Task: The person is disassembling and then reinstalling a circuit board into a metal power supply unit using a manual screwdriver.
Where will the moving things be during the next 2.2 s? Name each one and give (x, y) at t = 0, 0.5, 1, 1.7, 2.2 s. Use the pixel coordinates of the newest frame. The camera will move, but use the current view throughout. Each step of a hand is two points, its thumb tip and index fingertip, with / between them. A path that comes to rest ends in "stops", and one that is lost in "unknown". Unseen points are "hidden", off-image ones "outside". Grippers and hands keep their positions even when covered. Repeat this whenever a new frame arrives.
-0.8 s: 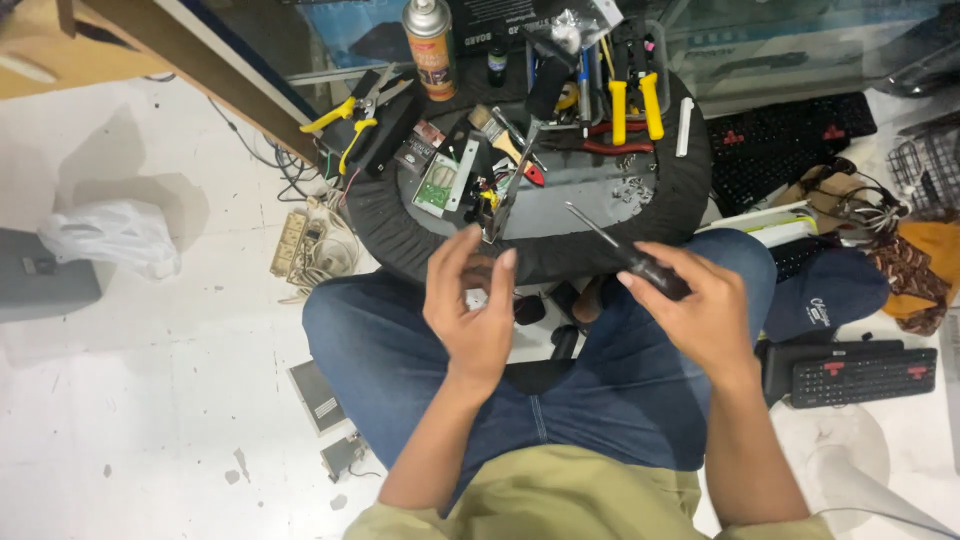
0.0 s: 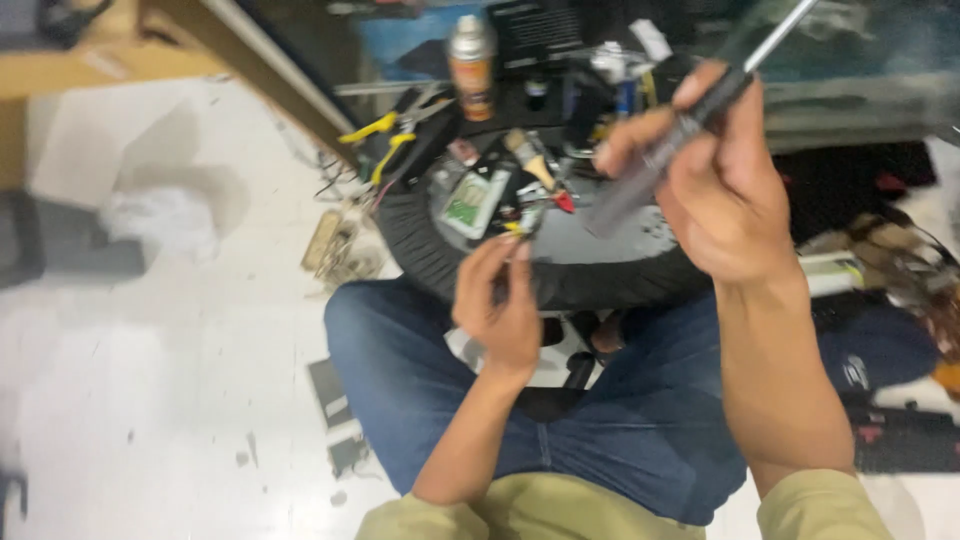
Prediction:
black-handled screwdriver: (698, 117) (566, 150) (584, 161) (574, 147) (571, 138)
left hand: (518, 247)/(513, 243) (508, 238)/(501, 238) (508, 242)/(473, 222) (501, 241)/(471, 215) (494, 238)/(471, 211)
right hand: (690, 145)/(677, 106) (535, 170)/(532, 158) (527, 171)/(553, 164) (522, 143)/(540, 152) (520, 131)/(536, 140)

